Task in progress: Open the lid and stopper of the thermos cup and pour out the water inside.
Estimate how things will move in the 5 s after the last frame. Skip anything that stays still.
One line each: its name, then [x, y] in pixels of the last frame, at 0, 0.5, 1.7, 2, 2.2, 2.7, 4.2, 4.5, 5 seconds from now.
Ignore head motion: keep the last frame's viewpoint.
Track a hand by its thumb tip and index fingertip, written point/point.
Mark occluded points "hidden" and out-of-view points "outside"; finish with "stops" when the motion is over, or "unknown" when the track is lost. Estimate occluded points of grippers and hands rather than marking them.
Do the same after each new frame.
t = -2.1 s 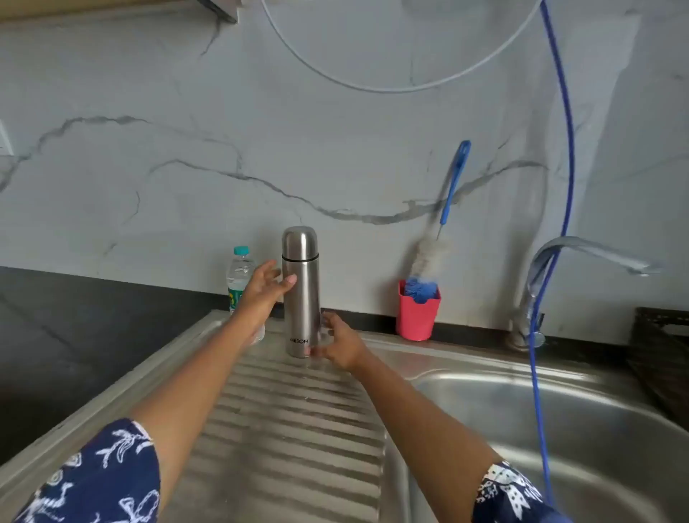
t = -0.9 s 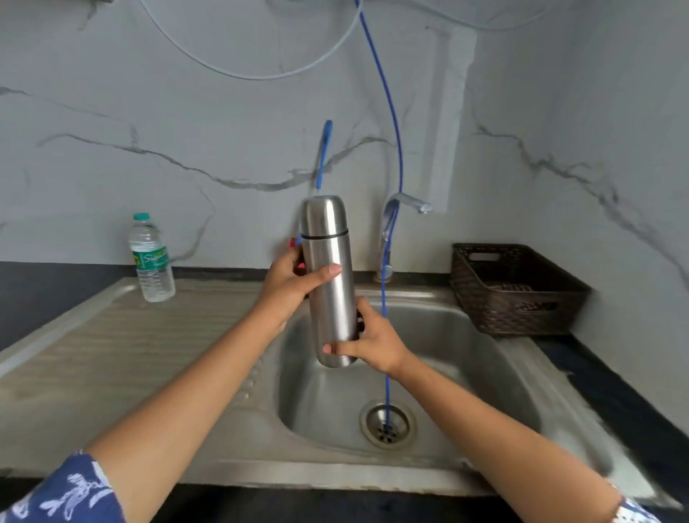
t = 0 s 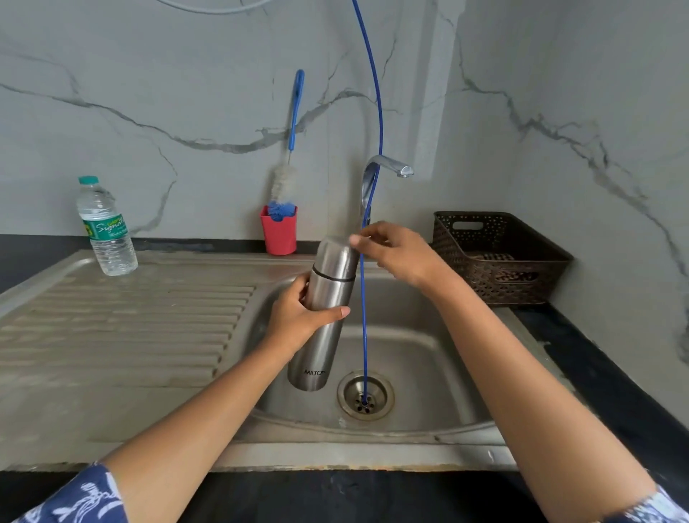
steel thermos body: [320, 333] [322, 335] [341, 312] [340, 311] [335, 311] [339, 316] [329, 308] [304, 283] [161, 259]
steel cup lid: [337, 259] [350, 264] [379, 226] [376, 228] [371, 227] [380, 237] [368, 213] [361, 193] [226, 264]
black thermos stopper: hidden hidden hidden hidden hidden hidden hidden [318, 195] [145, 155]
left hand: [349, 312]/[326, 278] [355, 320]/[335, 280] [357, 340]/[347, 301] [357, 334]/[342, 295] [351, 333]/[339, 292] [354, 341]/[341, 298] [346, 329]/[333, 289] [322, 302]/[306, 270] [191, 271]/[169, 246]
right hand: [351, 237]/[357, 236] [327, 262]/[355, 258] [359, 227]/[357, 215] [341, 223]/[391, 228] [353, 232]/[356, 222] [349, 231]/[386, 234] [386, 243]/[353, 206] [367, 230]/[363, 188] [238, 292]/[243, 259]

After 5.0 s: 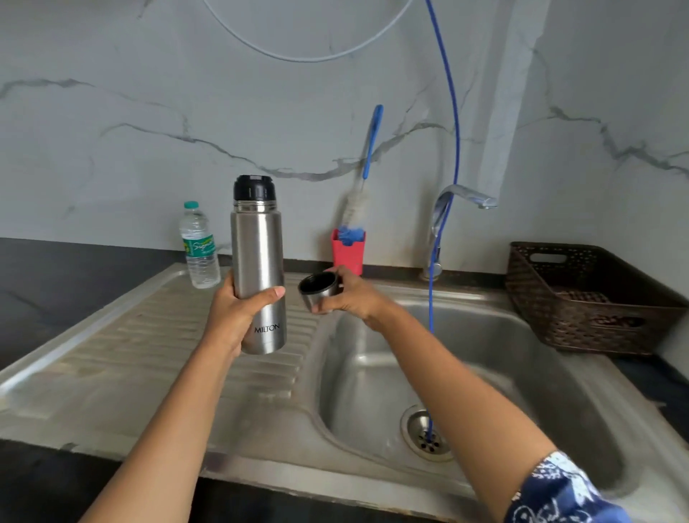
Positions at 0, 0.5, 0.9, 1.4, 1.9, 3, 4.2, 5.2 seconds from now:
steel thermos body: [258, 280] [234, 281] [265, 282] [381, 329] [392, 339] [401, 343] [397, 353] [391, 344]
steel cup lid: [320, 291] [281, 317] stops
black thermos stopper: [254, 189] [223, 192] [259, 189] [418, 248] [435, 252] [444, 265] [447, 276] [432, 262]
left hand: [283, 293]/[264, 269] [258, 291]/[238, 269] [291, 297]/[273, 271] [400, 357]/[381, 314] [410, 370]/[393, 318] [420, 375]/[401, 325] [414, 386]/[397, 333] [411, 381]/[394, 329]
right hand: [318, 315]/[323, 282] [273, 339]/[292, 305] [337, 291]/[338, 275] [401, 227]/[428, 255] [408, 244]/[445, 259] [418, 235]/[453, 275] [436, 276]/[425, 264] [399, 245]/[446, 263]

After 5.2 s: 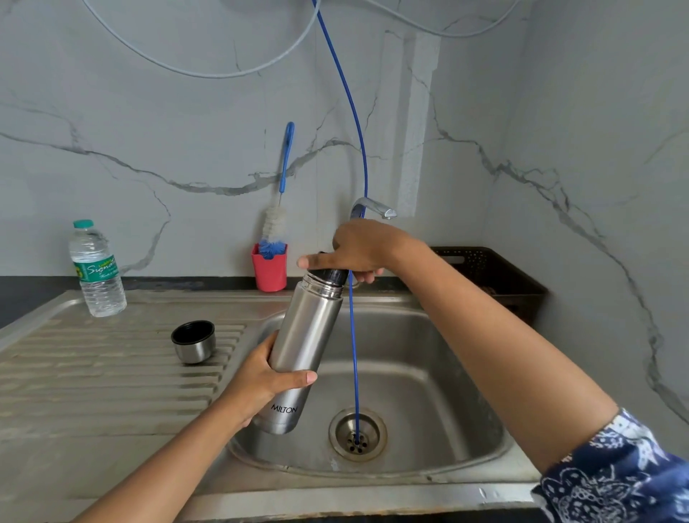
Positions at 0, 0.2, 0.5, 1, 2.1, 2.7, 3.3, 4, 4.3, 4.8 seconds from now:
steel thermos body: [301, 354] [299, 354] [302, 354] [233, 327] [12, 357] [175, 328] [316, 324] [369, 362] [357, 353] [390, 369]
black thermos stopper: [328, 271] [325, 268] [331, 272] [279, 215] [161, 380] stops
left hand: [318, 386]/[306, 338] [317, 386]/[304, 337] [317, 384]/[303, 333] [255, 369]/[243, 319] [50, 380]/[33, 342] [201, 358]/[189, 318] [334, 362]/[321, 318] [276, 385]/[246, 352] stops
right hand: [299, 256]/[348, 271] [327, 278]/[312, 254] [295, 257]/[346, 273] [293, 233]/[274, 199] [146, 407]/[168, 366] [177, 279]/[190, 266] [298, 281]/[315, 261] [339, 350]/[356, 319] [348, 377]/[356, 336] [355, 388]/[353, 348]

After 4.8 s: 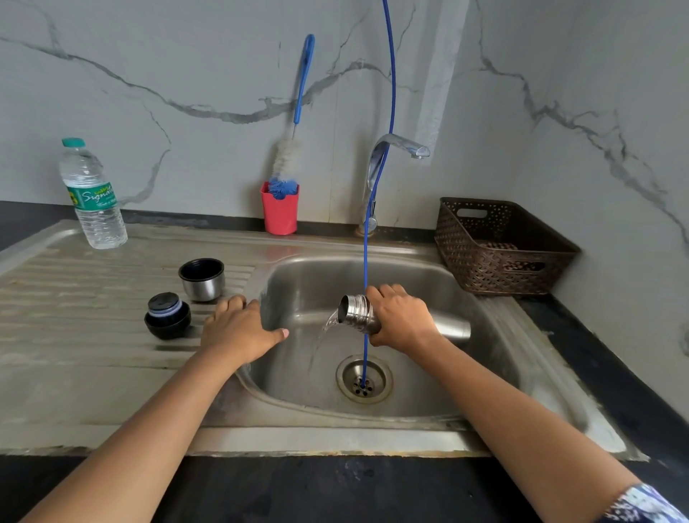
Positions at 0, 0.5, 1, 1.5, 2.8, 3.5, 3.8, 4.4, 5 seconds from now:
steel thermos body: [407, 319] [412, 318] [412, 315] [411, 311] [410, 293] [393, 262] [394, 241] stops
right hand: [369, 336]/[369, 296] [371, 335]/[367, 296] [377, 335]/[367, 297] [377, 333]/[364, 292] [378, 324]/[356, 290] [374, 311]/[346, 294] [372, 289]/[341, 273] [373, 293]/[342, 277] [375, 278]/[389, 225]

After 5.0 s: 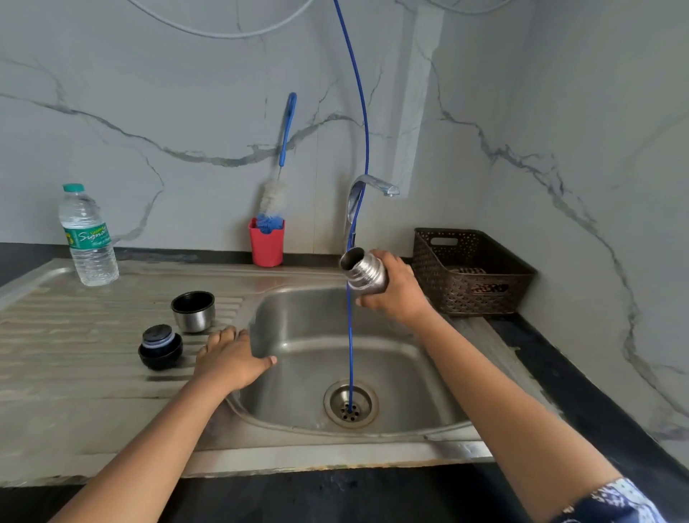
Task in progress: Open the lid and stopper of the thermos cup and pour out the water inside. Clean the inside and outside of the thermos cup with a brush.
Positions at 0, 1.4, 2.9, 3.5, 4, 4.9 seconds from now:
steel thermos body: [372, 274] [200, 201] [170, 186] [153, 186] [172, 213] [241, 263]
blue and white bottle brush: hidden [275, 163] [292, 114] [313, 105] [404, 129] [448, 196]
left hand: [276, 352]/[247, 325] [214, 241]/[181, 200] [179, 218]/[157, 189] [167, 221]/[143, 189] [176, 250]/[159, 212] [229, 302]/[232, 246]
right hand: [355, 304]/[366, 255] [282, 160]/[277, 150] [311, 79]/[309, 86] [336, 89]/[335, 83] [431, 123]/[422, 121] [479, 193]/[465, 187]

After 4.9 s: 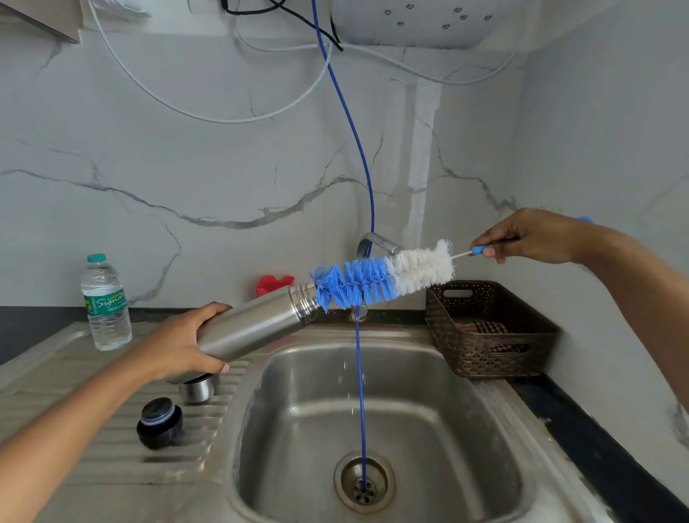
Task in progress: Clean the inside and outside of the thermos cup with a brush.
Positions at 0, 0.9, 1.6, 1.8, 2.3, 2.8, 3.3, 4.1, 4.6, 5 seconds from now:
steel thermos body: [244, 331] [252, 355] [293, 349] [302, 353] [322, 348] [312, 353] [312, 350] [300, 347] [300, 357] [302, 349]
blue and white bottle brush: [452, 258] [439, 282] [405, 234] [401, 240] [383, 286] [385, 297] [399, 334] [387, 324] [385, 321] [382, 305]
left hand: [229, 374]/[236, 313] [225, 393]/[247, 340] [284, 399]/[284, 341] [294, 407]/[293, 352] [329, 394]/[309, 337] [307, 403]/[307, 341] [296, 388]/[296, 327] [285, 383]/[283, 329] [291, 392]/[288, 333] [296, 389]/[293, 328]
right hand: [484, 254]/[469, 248] [463, 281]/[450, 271] [422, 219]/[411, 220] [416, 225]/[407, 226] [380, 284]/[395, 290] [385, 291]/[390, 282] [394, 323]/[408, 338] [397, 319]/[396, 330] [391, 314]/[400, 326] [401, 301]/[398, 293]

